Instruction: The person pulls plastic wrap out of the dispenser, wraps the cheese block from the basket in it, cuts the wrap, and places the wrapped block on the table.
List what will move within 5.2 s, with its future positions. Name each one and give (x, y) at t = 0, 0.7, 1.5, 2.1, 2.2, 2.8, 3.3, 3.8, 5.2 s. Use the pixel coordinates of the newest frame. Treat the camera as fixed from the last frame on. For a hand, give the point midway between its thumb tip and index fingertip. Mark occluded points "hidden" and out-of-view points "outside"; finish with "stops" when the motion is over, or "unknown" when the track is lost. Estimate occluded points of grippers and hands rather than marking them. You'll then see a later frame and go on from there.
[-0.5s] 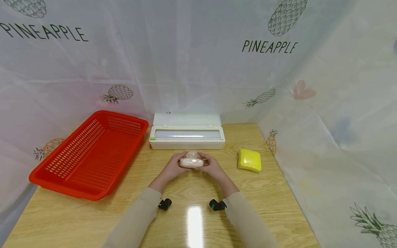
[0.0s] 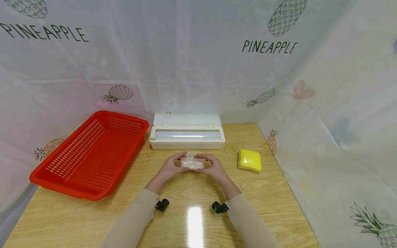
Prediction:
white plastic-wrapped cheese block: (192, 162) (191, 163) (193, 166) (192, 170) (193, 171) (192, 176) (192, 179) (191, 173) (191, 173)
left hand: (188, 162) (188, 164) (188, 165) (189, 162) (190, 164) (191, 172) (189, 174) (187, 169) (185, 169)
right hand: (196, 164) (193, 165) (198, 163) (196, 162) (195, 163) (195, 172) stops

